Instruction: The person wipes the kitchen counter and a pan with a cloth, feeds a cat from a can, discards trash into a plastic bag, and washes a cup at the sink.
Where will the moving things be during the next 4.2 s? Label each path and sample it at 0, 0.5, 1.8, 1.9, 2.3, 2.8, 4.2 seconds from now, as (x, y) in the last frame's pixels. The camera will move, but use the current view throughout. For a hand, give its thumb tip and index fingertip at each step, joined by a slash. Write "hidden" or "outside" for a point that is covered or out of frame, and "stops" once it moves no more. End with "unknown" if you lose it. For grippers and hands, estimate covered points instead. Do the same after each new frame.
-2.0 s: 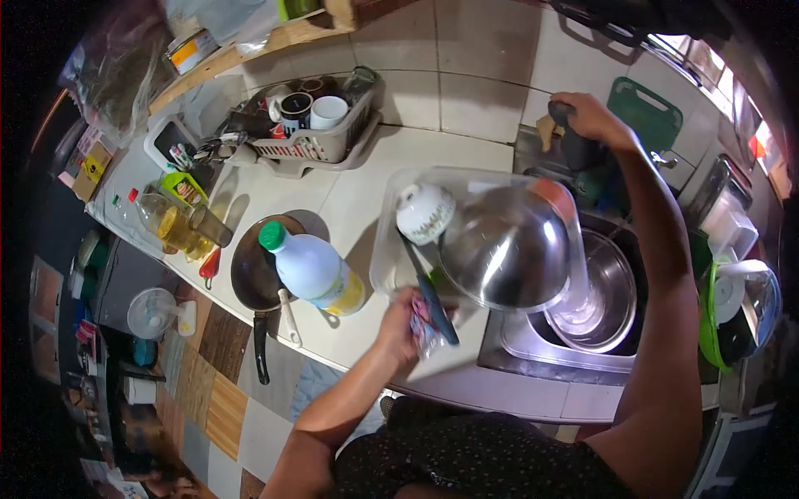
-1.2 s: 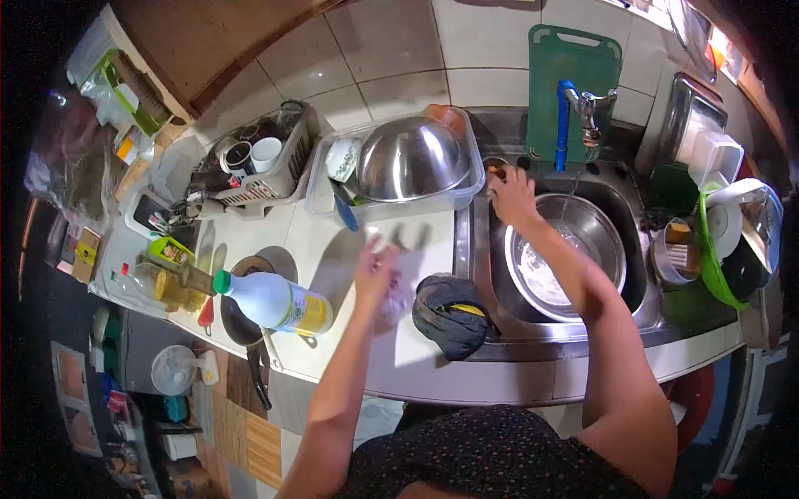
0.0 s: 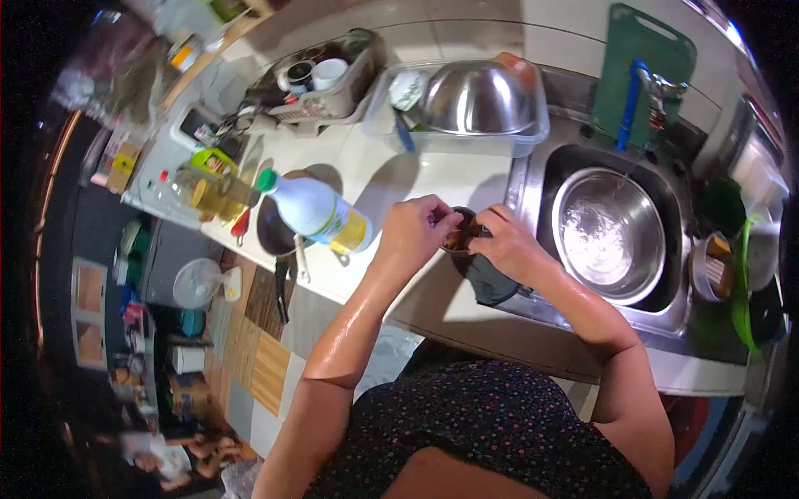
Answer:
gray and yellow cloth: (492, 277) (478, 245) (481, 305) (439, 310) (356, 299) (316, 291) (282, 354)
round metal sink strainer cup: (461, 231) (424, 251) (376, 320) (345, 349) (289, 444) (273, 452) (263, 445)
left hand: (458, 217)/(446, 214) (428, 262)/(417, 243) (371, 357)/(350, 318) (344, 379)/(319, 347) (296, 458)/(274, 440) (276, 457)/(261, 447) (267, 450)/(254, 437)
right hand: (481, 251)/(473, 248) (460, 279)/(462, 241) (474, 311)/(467, 285) (437, 334)/(420, 305) (363, 324)/(346, 319) (307, 305)/(300, 293) (273, 362)/(272, 344)

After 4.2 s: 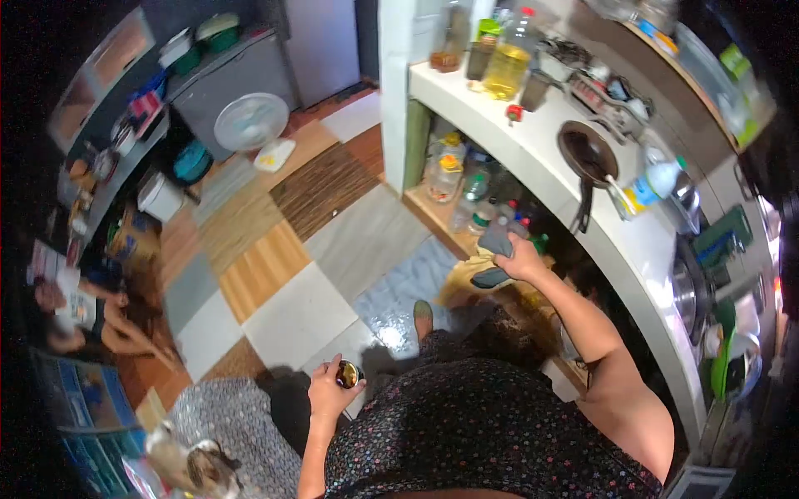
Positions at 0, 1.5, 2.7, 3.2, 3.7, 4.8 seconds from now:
gray and yellow cloth: (491, 256) (466, 84) (587, 217) (683, 339) (676, 240) (704, 409)
round metal sink strainer cup: (347, 374) (380, 251) (394, 216) (502, 260) (560, 296) (609, 385)
left hand: (361, 384)/(339, 357) (398, 258)/(373, 237) (397, 232)/(399, 206) (507, 278)/(505, 250) (563, 313)/(561, 280) (613, 397)/(607, 375)
right hand: (499, 258)/(509, 238) (460, 101)/(454, 91) (584, 237)/(585, 225) (686, 341)/(691, 332) (665, 228)/(673, 224) (705, 405)/(706, 404)

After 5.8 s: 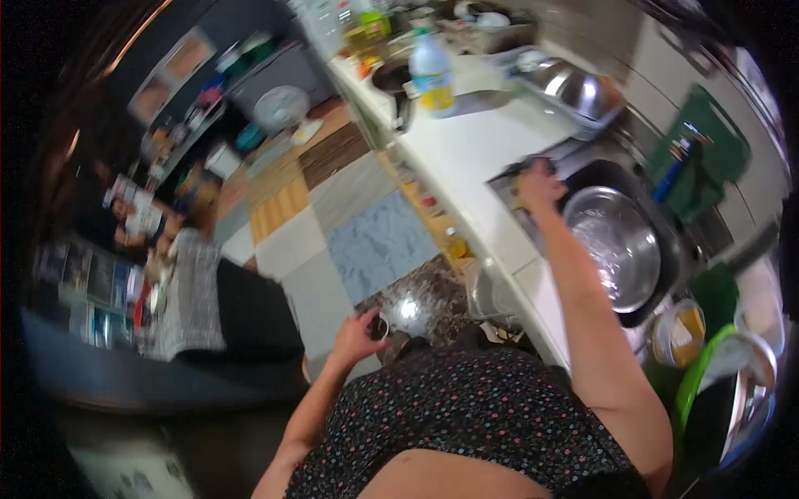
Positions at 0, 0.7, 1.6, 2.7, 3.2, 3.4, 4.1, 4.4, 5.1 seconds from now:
crumpled purple plastic wrapper: hidden hidden hidden (183, 256) (181, 248) (189, 231) (233, 139) (256, 108) (290, 70)
gray and yellow cloth: (527, 172) (345, 193) hidden hidden hidden hidden hidden hidden hidden
round metal sink strainer cup: (376, 328) (270, 302) (223, 269) (189, 255) (184, 249) (192, 232) (236, 142) (258, 110) (294, 69)
small white bowl: hidden (157, 300) (157, 300) (157, 300) (156, 298) (158, 301) (167, 194) (206, 152) (280, 78)
left hand: (390, 344)/(376, 311) (278, 314)/(255, 285) (215, 265)/(204, 254) (156, 252)/(147, 253) (163, 291)/(150, 285) (163, 294)/(152, 291) (172, 192)/(163, 182) (210, 154)/(207, 142) (275, 84)/(284, 70)
right hand: (519, 185)/(534, 171) (266, 283)/(270, 279) (227, 267)/(224, 264) (184, 247)/(184, 251) (182, 241)/(180, 244) (190, 226)/(189, 228) (237, 133)/(236, 136) (261, 101)/(262, 102) (293, 65)/(294, 66)

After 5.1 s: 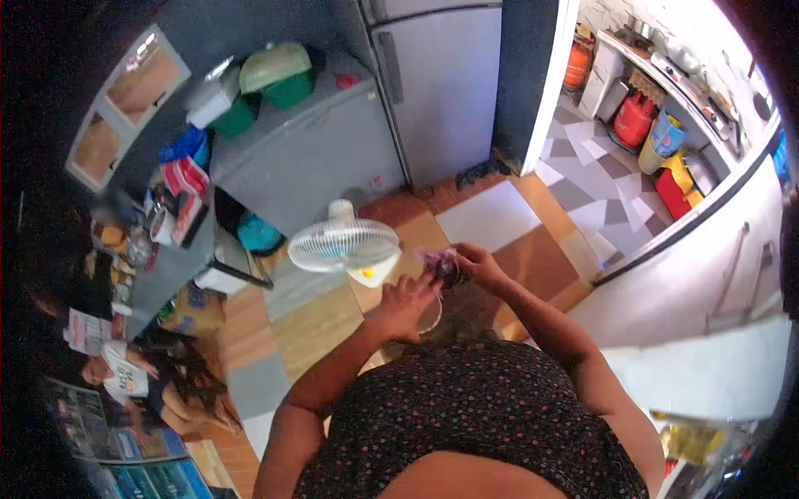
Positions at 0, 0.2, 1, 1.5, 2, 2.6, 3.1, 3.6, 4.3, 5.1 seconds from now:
crumpled purple plastic wrapper: (438, 263) (454, 221) (499, 127) (601, 121) (627, 97) (617, 64) (581, 23) (550, 8) (534, 24) hidden
round metal sink strainer cup: (454, 268) (462, 219) (504, 120) (606, 120) (630, 97) (621, 64) (583, 26) (551, 12) (539, 27) (531, 23)
small white bowl: (424, 312) (443, 259) (554, 163) (588, 131) (617, 104) (616, 70) (576, 49) (552, 52) stops
left hand: (414, 340)/(436, 282) (438, 287)/(454, 233) (487, 157)/(502, 131) (580, 134)/(597, 129) (611, 103)/(621, 103) (615, 74)/(621, 66) (580, 53)/(578, 44) (559, 53)/(549, 44) (556, 42)/(545, 39) (561, 46)/(549, 43)
right hand: (453, 254)/(447, 246) (466, 213)/(461, 208) (516, 123)/(511, 118) (613, 130)/(611, 125) (635, 106)/(633, 101) (624, 70)/(624, 68) (586, 29)/(586, 28) (552, 13)/(553, 12) (537, 26)/(539, 28) (531, 23)/(531, 23)

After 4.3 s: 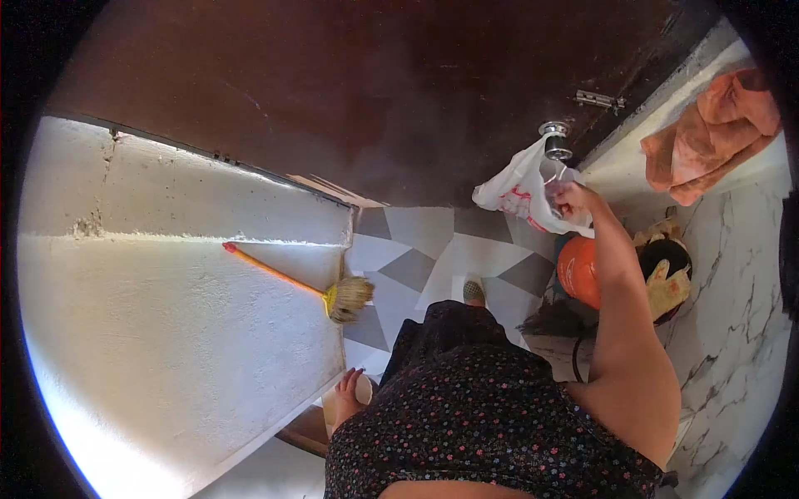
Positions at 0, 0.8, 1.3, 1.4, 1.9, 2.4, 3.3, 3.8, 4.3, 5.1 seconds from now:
round metal sink strainer cup: (558, 195) (549, 168) (335, 371) (305, 422) (289, 476) (275, 466) (210, 414) (193, 422) hidden hidden
small white bowl: (361, 390) (367, 395) (336, 447) (338, 462) (372, 497) outside (235, 467) (187, 435) (188, 401) (192, 449)
left hand: (374, 394)/(359, 370) (380, 403)/(364, 379) (352, 449)/(325, 440) (350, 464)/(329, 459) (379, 492)/(372, 493) (392, 498)/(393, 497) (238, 467)/(235, 466) (191, 437)/(182, 430) (154, 465)/(155, 467) (167, 493)/(168, 492)
right hand: (553, 193)/(556, 198) (549, 168)/(550, 168) (359, 379)/(345, 381) (322, 423)/(313, 428) (294, 477)/(289, 472) (276, 468)/(274, 464) (214, 419)/(216, 416) (194, 424)/(195, 422) (184, 400)/(187, 399) (190, 447)/(191, 445)

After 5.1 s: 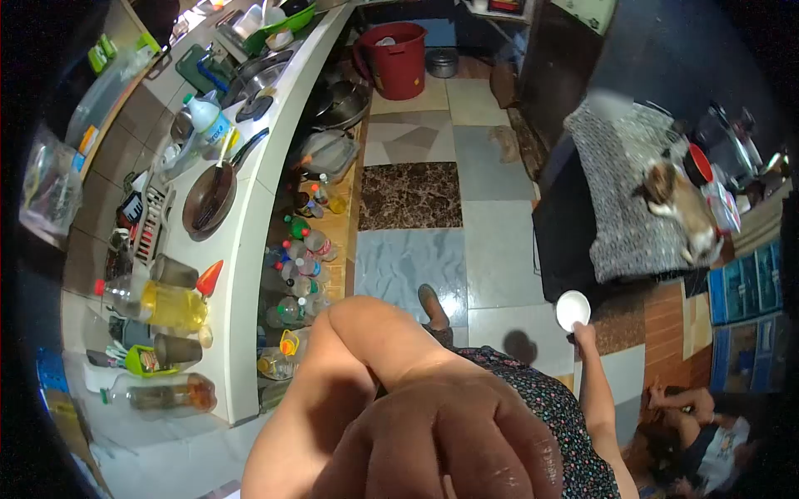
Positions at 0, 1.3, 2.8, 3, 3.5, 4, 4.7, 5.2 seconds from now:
small white bowl: (573, 311) (322, 65) (255, 63) (244, 69) (241, 68) (237, 79) (254, 35) (239, 63)
yellow dish sponge: hidden (282, 7) (271, 35) (264, 29) (261, 26) (259, 23) (248, 41) (240, 56)
left hand: outside (308, 66)/(314, 70) (247, 64)/(249, 67) (234, 70)/(237, 72) (230, 70)/(235, 70) (228, 77)/(229, 85) (249, 34)/(250, 37) (230, 65)/(228, 67)
right hand: (575, 324)/(572, 328) (334, 36)/(333, 34) (271, 38)/(267, 37) (266, 34)/(263, 30) (263, 30)/(262, 27) (260, 27)/(259, 24) (253, 38)/(251, 39) (239, 64)/(235, 66)

